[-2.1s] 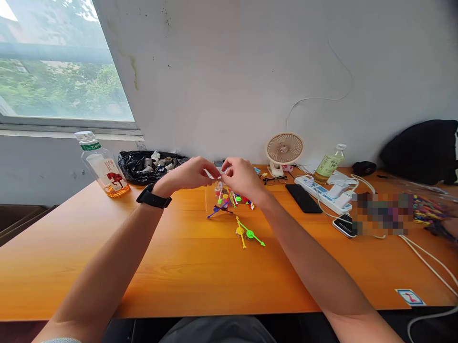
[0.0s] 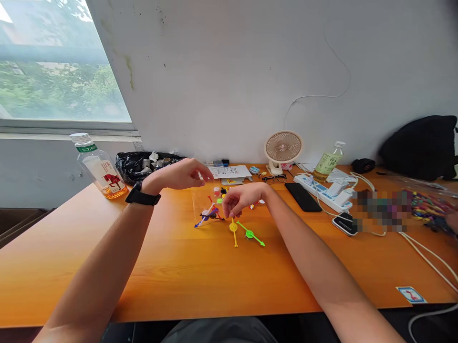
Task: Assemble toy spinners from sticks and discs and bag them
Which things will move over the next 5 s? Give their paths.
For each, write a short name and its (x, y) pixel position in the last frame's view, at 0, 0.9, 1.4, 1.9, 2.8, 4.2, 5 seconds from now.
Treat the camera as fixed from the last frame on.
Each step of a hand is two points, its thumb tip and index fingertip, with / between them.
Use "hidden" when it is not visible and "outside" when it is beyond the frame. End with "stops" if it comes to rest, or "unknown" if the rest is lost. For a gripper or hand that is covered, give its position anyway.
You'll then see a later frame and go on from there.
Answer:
yellow toy spinner: (234, 227) (225, 154) (214, 166) (210, 174) (212, 179) (203, 206) (203, 208)
green toy spinner: (250, 233) (250, 233) (250, 233) (250, 233) (250, 233) (249, 233) (216, 189)
left hand: (203, 184)/(212, 182) (207, 181)/(215, 180) (210, 179)/(209, 182) (203, 179)/(205, 183) (203, 178)/(207, 179) (205, 180)/(208, 182) (204, 190)/(205, 192)
right hand: (232, 221)/(228, 219) (226, 168)/(222, 151) (206, 175)/(209, 164) (200, 181)/(209, 176) (209, 184)/(214, 189) (237, 239)/(236, 230) (216, 180)/(209, 183)

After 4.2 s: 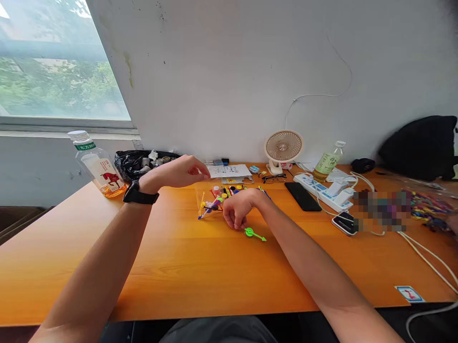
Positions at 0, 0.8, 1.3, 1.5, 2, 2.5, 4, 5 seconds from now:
clear plastic zip bag: (210, 200) (211, 202) (213, 203) (215, 197) (214, 220) (220, 236) (227, 235) (225, 239)
yellow toy spinner: (203, 205) (203, 207) (205, 209) (207, 199) (204, 222) hidden hidden hidden
green toy spinner: (249, 232) (217, 188) (223, 203) (225, 200) (227, 224) (233, 232) (239, 235) (237, 240)
left hand: (205, 179)/(208, 181) (204, 189)/(205, 191) (205, 192)/(202, 193) (204, 184)/(201, 185) (215, 211)/(218, 187) (230, 216)/(234, 217) (222, 210)/(219, 202) (221, 213)/(223, 210)
right hand: (237, 238)/(236, 229) (216, 179)/(209, 182) (218, 193)/(221, 196) (230, 187)/(228, 189) (239, 204)/(235, 206) (234, 212)/(232, 209) (239, 207)/(239, 203) (238, 211)/(231, 207)

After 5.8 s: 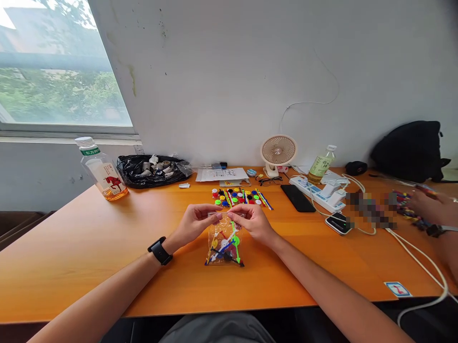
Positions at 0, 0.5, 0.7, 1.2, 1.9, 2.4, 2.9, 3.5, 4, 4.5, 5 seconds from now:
clear plastic zip bag: (224, 242) (223, 235) (220, 233) (223, 240) (224, 231) (222, 233) (218, 239) (201, 237) (145, 203) (140, 206) (140, 206)
green toy spinner: (235, 241) (233, 234) (232, 231) (236, 239) (233, 226) (232, 230) (228, 235) (209, 231) (143, 200) stops
left hand: (223, 218)/(224, 212) (219, 212)/(220, 210) (218, 212)/(218, 210) (222, 217)/(222, 211) (218, 213)/(219, 211) (222, 217)/(219, 213) (216, 219)/(210, 221) (199, 220)/(186, 219) (150, 211)/(146, 216) (197, 231)/(205, 212) (214, 219)/(223, 208)
right hand: (228, 216)/(227, 217) (235, 212)/(230, 209) (239, 214)/(231, 214) (226, 218)/(223, 222) (235, 212)/(230, 209) (228, 217)/(225, 211) (230, 218)/(231, 223) (224, 227)/(222, 225) (214, 267)/(215, 250) (222, 235)/(223, 229) (228, 222)/(231, 213)

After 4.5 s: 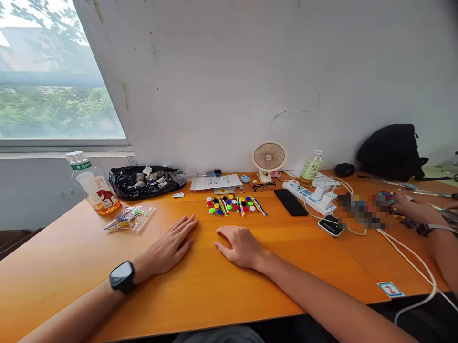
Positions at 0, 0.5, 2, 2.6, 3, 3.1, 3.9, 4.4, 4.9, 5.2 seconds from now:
green plastic disc: (212, 211) (213, 210) (224, 228) (222, 232) stops
green plastic stick: hidden hidden (231, 205) (223, 219) (216, 229) (218, 230) (223, 234) stops
left hand: (191, 240)/(199, 221) (209, 228)/(218, 216) (218, 238)/(229, 231) (215, 227)/(215, 220) (217, 230)/(219, 230) (217, 232)/(218, 233) (219, 240)/(225, 239) (208, 221)/(213, 210) (205, 218)/(209, 215) (204, 223)/(209, 217)
right hand: (217, 244)/(217, 237) (223, 230)/(225, 220) (228, 212)/(228, 215) (228, 218)/(228, 221) (224, 225)/(224, 227) (224, 227)/(227, 226) (224, 231)/(228, 230) (235, 214)/(232, 223) (237, 215)/(239, 220) (241, 220)/(240, 223)

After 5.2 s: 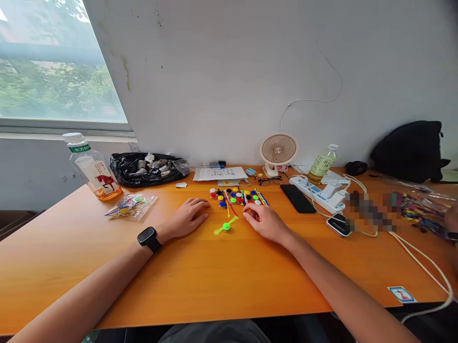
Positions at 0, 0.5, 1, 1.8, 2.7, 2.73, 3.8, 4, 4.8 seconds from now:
blue plastic disc: (223, 204) (223, 204) (223, 204) (221, 204) (216, 207) (216, 207) hidden hidden (222, 226)
blue plastic stick: hidden hidden hidden (227, 199) (227, 208) (227, 208) (231, 224) (233, 219) (225, 210)
left hand: (207, 214)/(213, 209) (208, 215)/(213, 209) (212, 218)/(217, 203) (217, 214)/(225, 204) (217, 216)/(220, 214) (217, 216)/(219, 214) (192, 200)/(199, 201) (209, 216)/(224, 206) (224, 232)/(228, 214)
right hand: (245, 214)/(245, 217) (244, 214)/(233, 211) (243, 213)/(229, 204) (239, 212)/(226, 208) (235, 212)/(225, 205) (234, 212)/(226, 206) (232, 220)/(230, 224) (234, 214)/(231, 217) (233, 211)/(231, 215)

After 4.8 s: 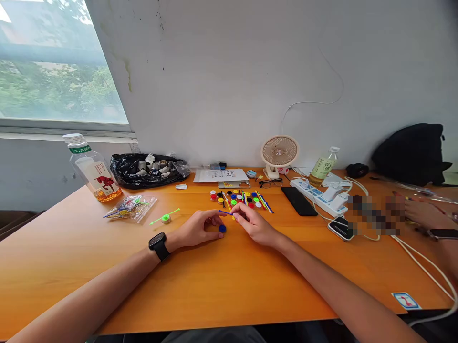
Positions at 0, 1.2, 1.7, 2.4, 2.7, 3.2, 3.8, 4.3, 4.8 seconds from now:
blue plastic stick: (226, 212) (225, 226) (224, 226) (224, 228) (223, 231) stops
left hand: (225, 235)/(229, 217) (226, 230)/(223, 232) (224, 231)/(225, 232) (224, 236)/(226, 231) (211, 220)/(222, 212) (211, 212)/(221, 210) (205, 212)/(219, 207) (210, 209)/(215, 202) (214, 208)/(219, 200)
right hand: (233, 213)/(232, 217) (222, 226)/(227, 228) (224, 226)/(229, 225) (231, 222)/(233, 224) (240, 213)/(241, 216) (252, 204)/(259, 220) (239, 216)/(235, 213) (237, 215)/(232, 212) (234, 210)/(229, 211)

